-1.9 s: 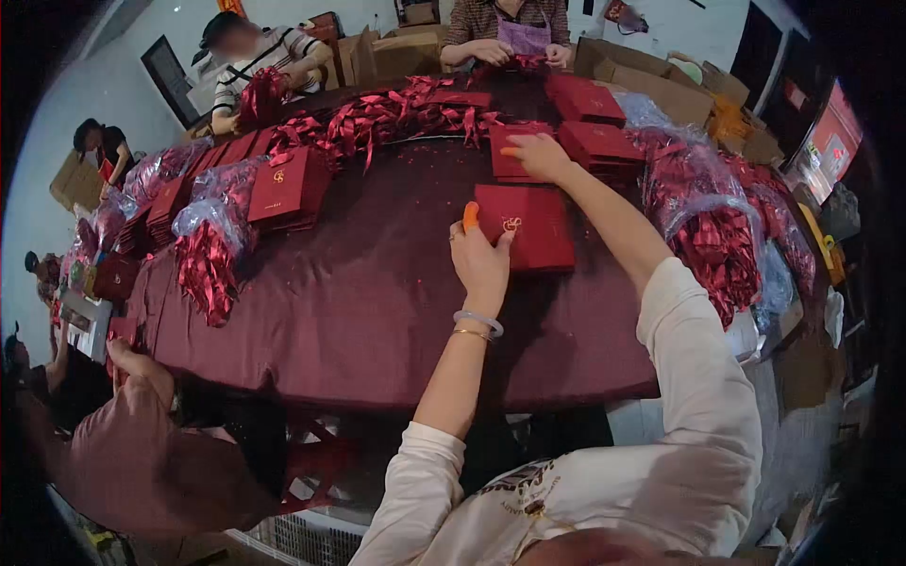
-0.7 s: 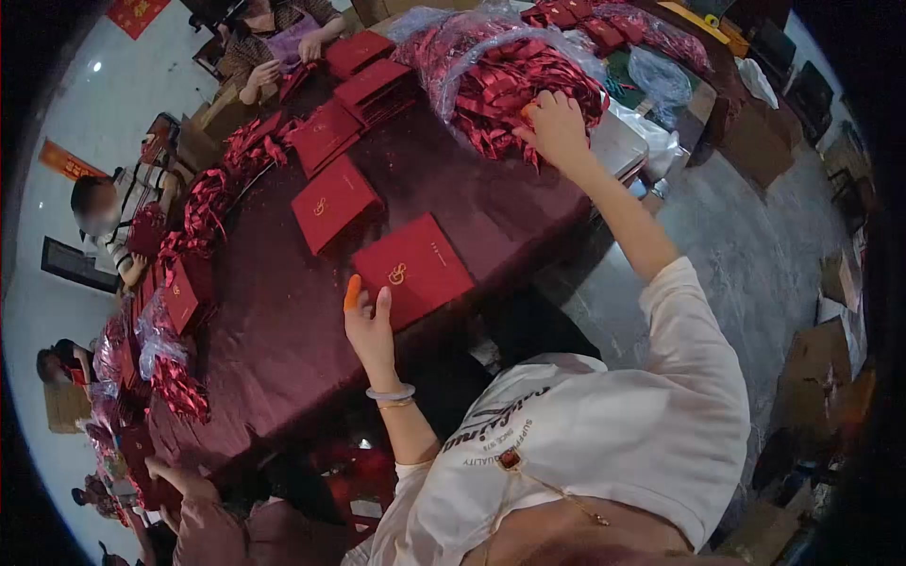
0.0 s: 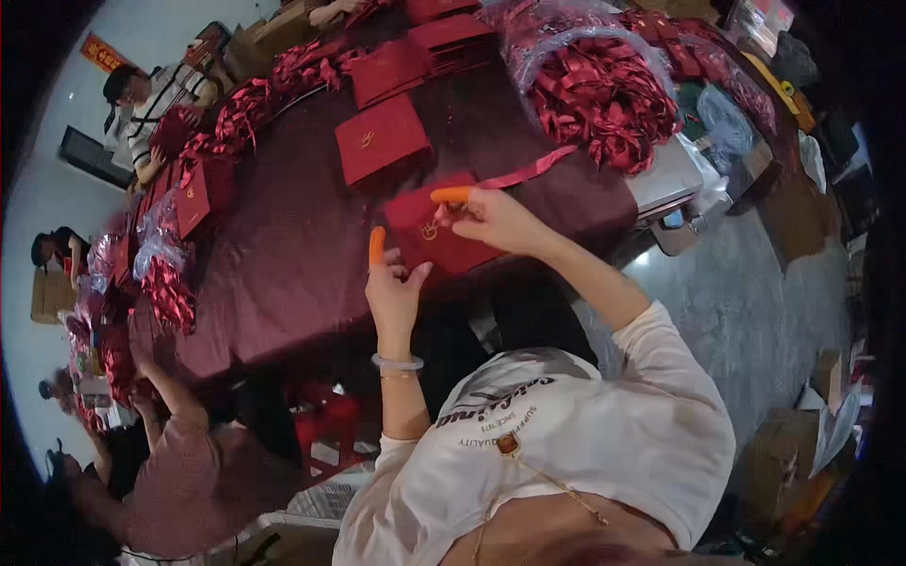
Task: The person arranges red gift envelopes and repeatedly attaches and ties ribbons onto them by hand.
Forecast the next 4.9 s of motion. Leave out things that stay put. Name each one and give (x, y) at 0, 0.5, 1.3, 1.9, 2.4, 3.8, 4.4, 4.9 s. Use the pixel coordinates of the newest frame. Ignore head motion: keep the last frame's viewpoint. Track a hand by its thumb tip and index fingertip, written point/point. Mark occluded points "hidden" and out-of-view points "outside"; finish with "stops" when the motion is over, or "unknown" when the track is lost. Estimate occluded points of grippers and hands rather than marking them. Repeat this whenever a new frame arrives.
red gift envelope with gold logo: (442, 231) (444, 221) (445, 217) (444, 215) (446, 211) (438, 218) (445, 223) (451, 233)
red satin ribbon: (524, 173) (517, 182) (515, 191) (517, 188) (507, 188) (500, 204) (425, 264) (433, 263)
stack of ribboned red envelopes: hidden hidden hidden hidden hidden (191, 186) (191, 186) (216, 192)
left hand: (427, 266)/(384, 237) (421, 267)/(390, 235) (427, 271)/(396, 238) (429, 270)/(394, 237) (430, 273)/(398, 238) (406, 269)/(403, 239) (353, 298)/(337, 262) (248, 195)/(260, 201)
right hand: (455, 220)/(439, 202) (443, 231)/(431, 223) (438, 253)/(436, 241) (438, 252)/(433, 243) (437, 254)/(430, 247) (432, 263)/(420, 229) (430, 265)/(413, 226) (273, 180)/(286, 138)

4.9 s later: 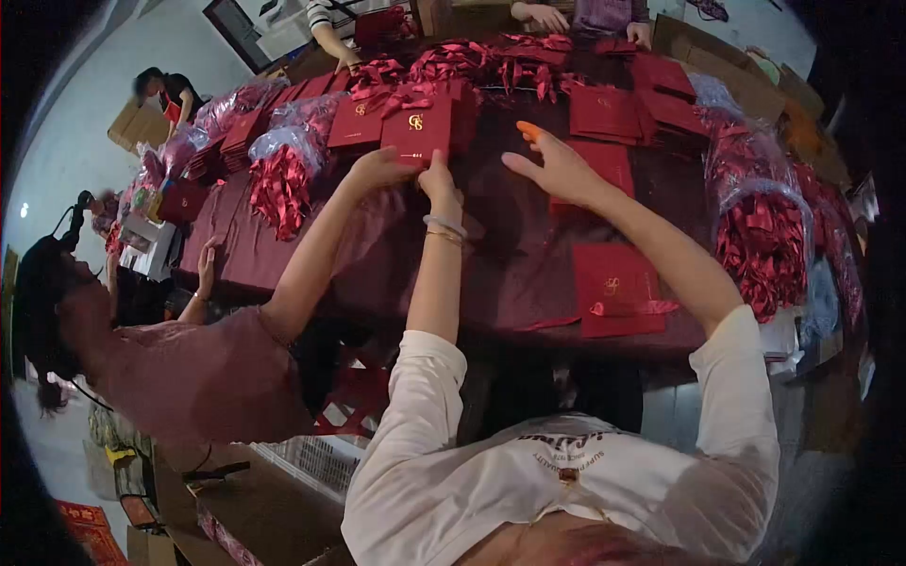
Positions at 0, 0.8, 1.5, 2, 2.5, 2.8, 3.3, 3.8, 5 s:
stack of ribboned red envelopes: (425, 127) (422, 126) (460, 176) (460, 182) (437, 190) (430, 205) (421, 227) (424, 237) (419, 109)
left hand: (435, 148)/(440, 160) (407, 140)/(409, 140) (440, 222)/(410, 169) (436, 237)/(398, 185) (432, 224)/(407, 193) (426, 230)/(408, 205) (411, 256)/(399, 229) (406, 253)/(398, 231) (420, 107)/(407, 125)
right hand: (507, 158)/(523, 125) (449, 108)/(483, 92) (507, 174)/(493, 169) (542, 143)/(523, 146) (478, 136)/(447, 146) (496, 144)/(506, 136) (480, 246)/(462, 176) (461, 251)/(444, 194) (416, 103)/(414, 92)

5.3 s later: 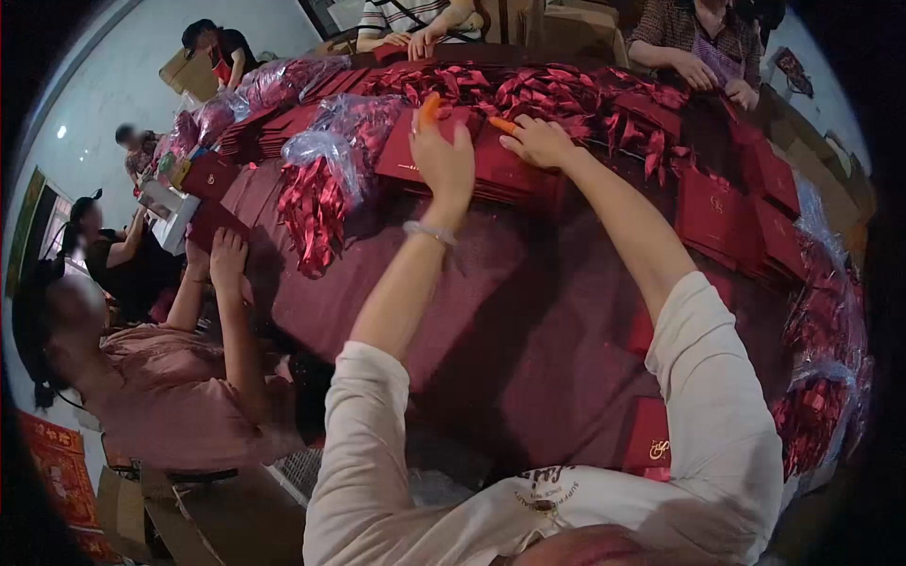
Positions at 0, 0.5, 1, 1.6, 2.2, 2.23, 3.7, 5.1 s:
red gift envelope with gold logo: (650, 439) (650, 439) (650, 439) (650, 439) (650, 439) (650, 439) (656, 436) (656, 464)
red satin ribbon: (629, 451) (629, 451) (629, 451) (629, 451) (629, 451) (629, 451) (662, 458) (633, 470)
left hand: (455, 120)/(433, 98) (480, 130)/(474, 125) (479, 135)/(472, 122) (480, 122)/(465, 91) (500, 66)/(481, 76) (507, 90)/(490, 96) (647, 451)/(647, 416) (645, 467)/(651, 443)
right hand: (502, 143)/(506, 127) (498, 145)/(491, 128) (498, 149)/(507, 129) (561, 146)/(564, 132) (825, 445)/(835, 431) (818, 455)/(828, 442) (752, 459)/(749, 448) (665, 454)/(669, 444)

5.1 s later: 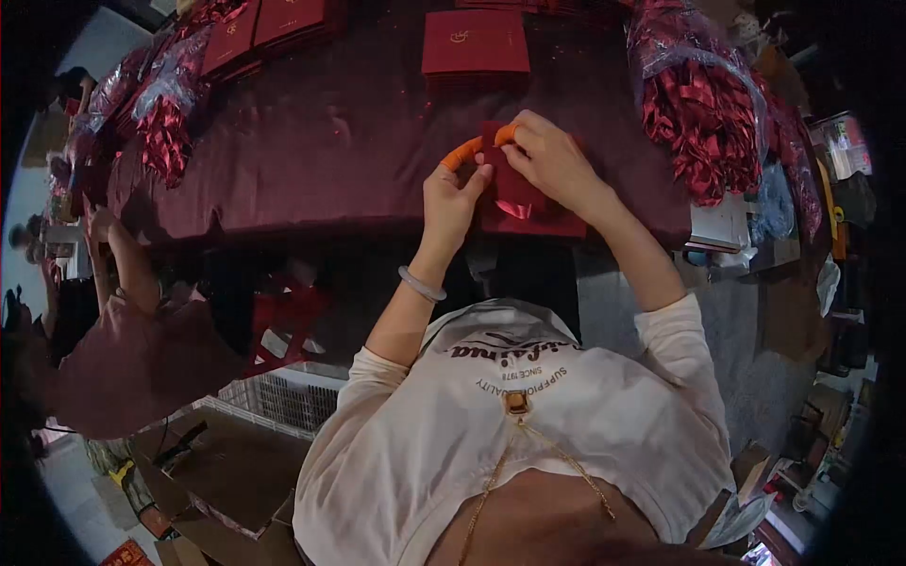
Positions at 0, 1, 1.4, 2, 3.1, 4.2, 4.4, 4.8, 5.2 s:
red gift envelope with gold logo: (534, 191) (536, 201) (540, 199) (540, 197) (536, 196) (540, 179) (535, 179) (531, 166) (523, 176)
red satin ribbon: (514, 208) (509, 209) (512, 207) (505, 202) (489, 181) (418, 180) stops
red satin ribbon: hidden hidden hidden hidden hidden hidden hidden (622, 169) (602, 164)
left hand: (492, 167)/(486, 143) (486, 161)/(479, 147) (487, 171)/(488, 136) (481, 149)/(481, 143) (426, 247)/(418, 202) (482, 179)/(478, 157) (487, 201)/(473, 172) (489, 206)/(477, 172) (401, 183)/(388, 164)
right hand: (509, 149)/(507, 138) (498, 155)/(500, 144) (520, 142)/(506, 130) (549, 121)/(520, 106) (533, 124)/(511, 117) (686, 173)/(686, 166) (661, 166)/(663, 157) (506, 206)/(503, 195) (507, 194)/(505, 181)

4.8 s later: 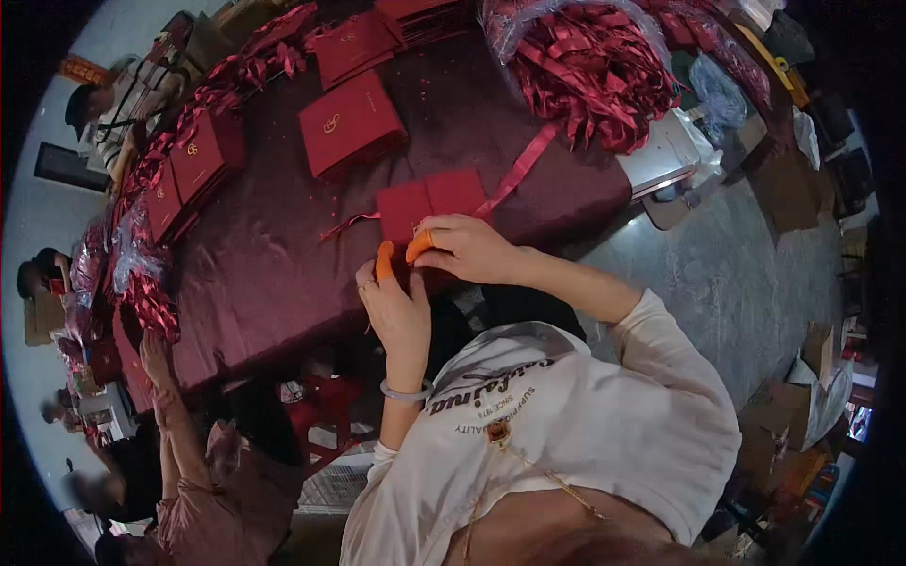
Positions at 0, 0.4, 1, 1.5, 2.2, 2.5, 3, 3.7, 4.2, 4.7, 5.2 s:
red gift envelope with gold logo: (435, 215) (431, 228) (425, 209) (425, 221) (422, 218) (423, 217) (425, 215) (419, 213) (420, 215) (412, 211) (413, 211)
red satin ribbon: (515, 173) (493, 180) (488, 186) (478, 186) (480, 189) (479, 182) (481, 185) (487, 197) stops
left hand: (414, 269)/(388, 247) (336, 283)/(317, 273) (407, 268)/(382, 244) (408, 271)/(390, 255) (408, 270)/(391, 256) (408, 270)/(390, 256) (412, 270)/(394, 254) (403, 265)/(388, 251) stops
right hand: (422, 266)/(417, 256) (422, 253)/(417, 241) (421, 252)/(415, 243) (413, 257)/(410, 246) (410, 252)/(409, 241) (411, 253)/(408, 241) (412, 257)/(412, 246) (406, 249)/(405, 238) stops

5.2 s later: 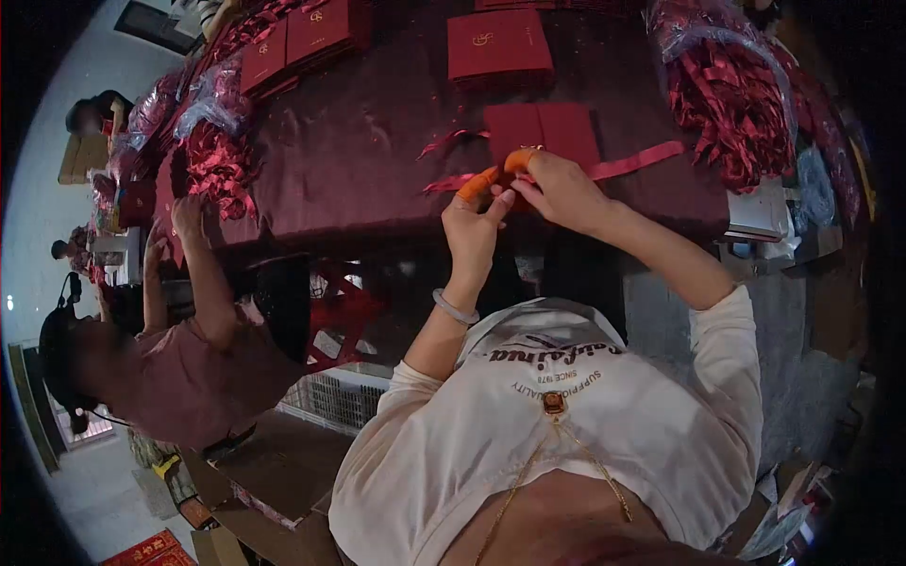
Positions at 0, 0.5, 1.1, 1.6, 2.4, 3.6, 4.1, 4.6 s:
red gift envelope with gold logo: (542, 149) (544, 154) (548, 146) (551, 151) (552, 155) (546, 165) (545, 173) (549, 175)
red satin ribbon: (620, 167) (620, 154) (626, 155) (616, 153) (573, 158) (557, 171) (525, 179) (522, 183)
right hand: (519, 184)/(519, 167) (530, 181)/(522, 165) (530, 177)/(524, 160) (529, 186)/(525, 124) (609, 132)/(617, 126) (591, 114)/(580, 104) (517, 138)/(518, 129) (515, 148)/(518, 139)

